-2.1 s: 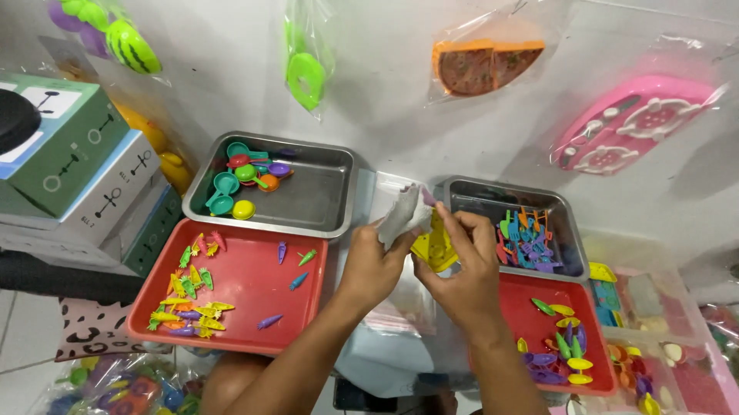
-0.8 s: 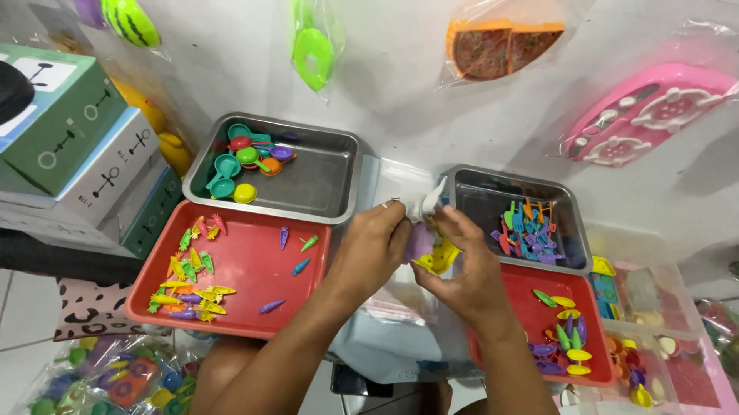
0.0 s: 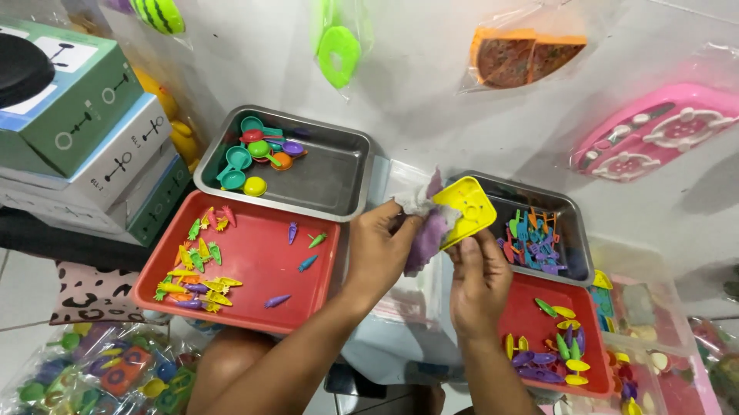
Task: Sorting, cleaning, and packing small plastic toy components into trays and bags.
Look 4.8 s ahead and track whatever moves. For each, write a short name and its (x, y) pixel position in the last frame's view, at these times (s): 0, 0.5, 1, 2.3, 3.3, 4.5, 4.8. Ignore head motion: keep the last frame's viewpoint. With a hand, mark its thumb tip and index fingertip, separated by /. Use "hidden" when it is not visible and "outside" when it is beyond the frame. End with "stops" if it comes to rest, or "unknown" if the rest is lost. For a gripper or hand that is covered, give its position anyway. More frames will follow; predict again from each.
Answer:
purple and grey cloth: (426, 227) (457, 259) (432, 244) (417, 225) (431, 258) (425, 238) (441, 263)
yellow toy stove: (465, 210) (490, 224) (460, 227) (448, 228) (475, 231) (449, 212) (465, 229)
left hand: (415, 217)/(420, 232) (445, 247)/(433, 267) (434, 242)/(422, 251) (410, 221)/(408, 225) (425, 240)/(414, 251) (423, 226)/(411, 237) (434, 226)/(423, 252)
right hand: (465, 244)/(465, 221) (509, 245)/(529, 205) (477, 237)/(472, 206) (459, 232)/(462, 215) (480, 228)/(491, 212) (468, 225)/(464, 202) (481, 231)/(472, 212)

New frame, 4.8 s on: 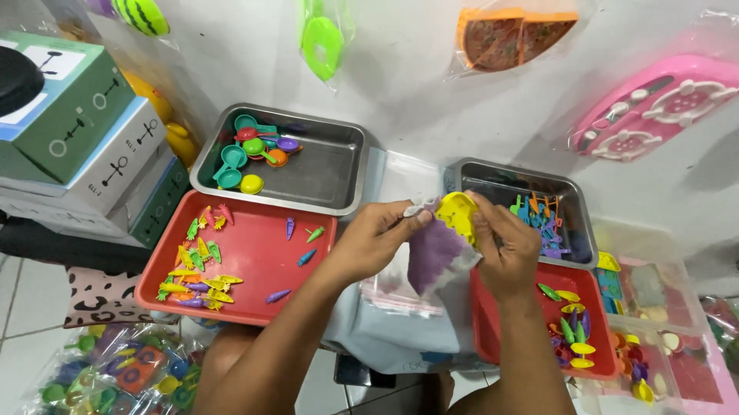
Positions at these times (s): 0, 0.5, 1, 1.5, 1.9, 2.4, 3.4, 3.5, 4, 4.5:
purple and grey cloth: (434, 251) (430, 244) (439, 238) (435, 282) (433, 251) (426, 259) (400, 242) (403, 242) (428, 237) (358, 198)
yellow toy stove: (460, 216) (458, 239) (465, 230) (462, 258) (446, 211) (447, 226) (410, 210) (417, 210) (456, 187) (412, 215)
left hand: (426, 214)/(416, 241) (428, 203)/(426, 224) (427, 211)/(443, 196) (436, 224)/(421, 258) (412, 191)/(418, 232) (427, 202)/(403, 236) (380, 170)/(415, 180) (381, 179)/(421, 190) (424, 201)/(435, 230) (321, 151)/(343, 186)
right hand: (476, 216)/(466, 197) (460, 218)/(446, 202) (462, 214)/(464, 208) (442, 234)/(442, 228) (463, 213)/(453, 195) (454, 220)/(449, 197) (407, 241)/(431, 190) (410, 242)/(431, 193) (454, 213)/(457, 195) (444, 216)/(424, 213)

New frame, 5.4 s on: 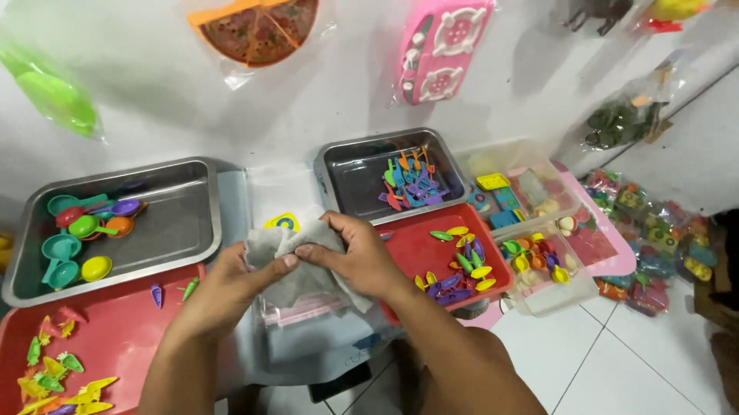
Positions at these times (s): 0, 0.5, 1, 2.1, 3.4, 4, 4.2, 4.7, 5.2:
purple and grey cloth: (300, 265) (236, 240) hidden (270, 252) (298, 248) (306, 243) (298, 240) (303, 218) (338, 268)
small yellow toy pot: hidden hidden hidden (284, 228) (315, 241) (309, 237) (307, 236) (326, 225) (324, 218)
left hand: (295, 260)/(296, 252) (199, 240)/(210, 219) unknown
right hand: (296, 253)/(310, 243) (489, 207)/(504, 234) (511, 270)/(521, 266) (280, 249)/(286, 205) (301, 261)/(312, 221) (335, 246)/(319, 230) (311, 243)/(322, 234) (318, 240)/(349, 193) (330, 251)/(330, 219)

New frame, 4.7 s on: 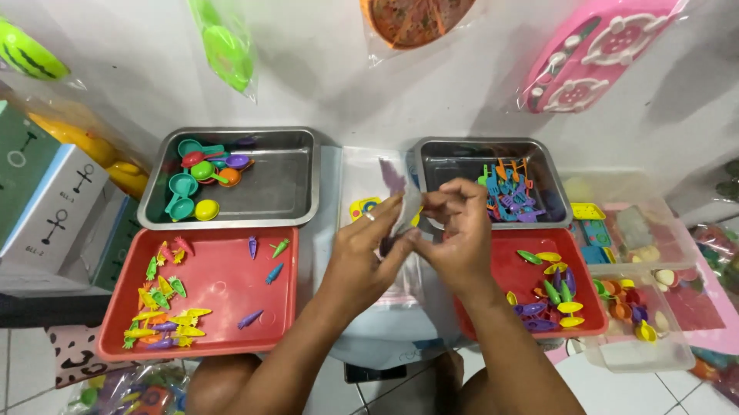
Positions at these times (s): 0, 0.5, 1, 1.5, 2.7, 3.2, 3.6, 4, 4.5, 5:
purple and grey cloth: (400, 205) (418, 263) (411, 274) (352, 207) (408, 208) (423, 270) (406, 253) (380, 247) (368, 208) (369, 209)
small yellow toy pot: (416, 218) (413, 210) (411, 203) (409, 196) (385, 262) stops
left hand: (400, 237)/(407, 208) (407, 250)/(398, 237) (402, 250)/(391, 237) (313, 175)/(334, 203) (391, 221)/(354, 197) (407, 284)/(420, 251) (372, 217)/(395, 230) (343, 236)/(355, 227) (368, 222)/(382, 201) (361, 237)/(381, 221)
right hand: (403, 231)/(445, 191) (410, 245)/(413, 213) (414, 251)/(408, 224) (397, 213)/(445, 177) (425, 210)/(440, 210) (428, 227)/(440, 205) (524, 178)/(525, 173) (526, 197)/(522, 186) (528, 203)/(523, 191) (530, 174)/(531, 162)

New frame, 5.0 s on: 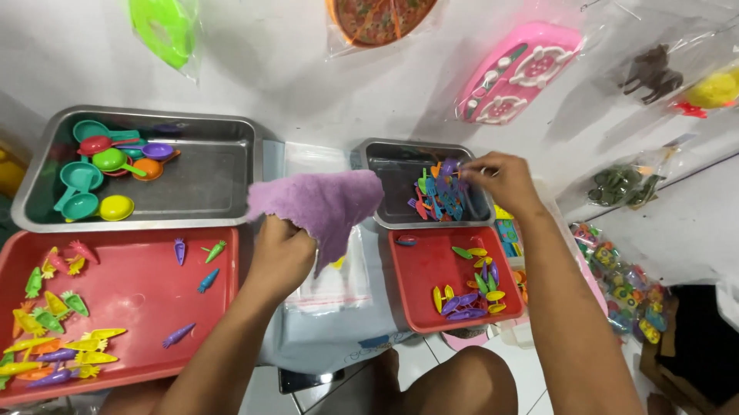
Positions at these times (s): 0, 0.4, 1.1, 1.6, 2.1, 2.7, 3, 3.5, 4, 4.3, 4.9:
purple and grey cloth: (320, 207) (307, 206) (339, 213) (352, 244) (363, 222) (365, 225) (363, 216) (373, 210) (372, 213) (377, 216) (367, 217)
purple toy cutlery set: (451, 172) (445, 160) (340, 190) (357, 225) (366, 208) (359, 233) (356, 245) (358, 228) (358, 222) (352, 221) (372, 251)
left hand: (311, 237)/(332, 221) (316, 241)/(332, 224) (326, 236)/(333, 185) (325, 257)/(349, 219) (330, 223)/(347, 207) (342, 223)/(355, 212) (347, 237)/(349, 226) (338, 226)/(340, 218) (339, 224)/(343, 217) (340, 246)/(353, 217) (343, 237)/(344, 237)
right hand: (464, 176)/(465, 165) (463, 168)/(460, 159) (410, 152)/(370, 187) (395, 197)/(381, 198) (413, 205)/(403, 184) (367, 224)/(376, 208) (368, 240)/(369, 221) (381, 233)/(381, 220) (369, 228)/(371, 217) (371, 219)/(376, 201) (366, 221)/(372, 203)

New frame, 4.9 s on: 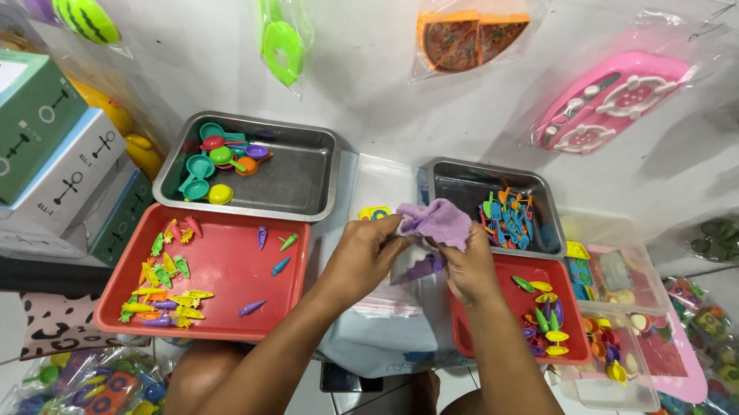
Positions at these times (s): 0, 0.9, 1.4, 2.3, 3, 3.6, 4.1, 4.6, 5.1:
purple toy cutlery set: (434, 262) (432, 223) (432, 227) (450, 195) (434, 203) (438, 207) (434, 204) (439, 196) (405, 239)
left hand: (409, 244)/(410, 244) (415, 245)/(412, 227) (417, 244)/(414, 214) (377, 214)/(410, 209) (411, 235)/(389, 253) (407, 241)/(393, 265) (401, 225)/(383, 253) (407, 225)/(382, 254) (363, 186)/(414, 209)
right hand: (430, 233)/(438, 217) (437, 232)/(451, 216) (428, 237)/(446, 211) (452, 219)/(465, 209) (430, 234)/(447, 212) (442, 233)/(452, 218) (448, 227)/(448, 215) (439, 236)/(460, 221) (462, 239)/(481, 218)

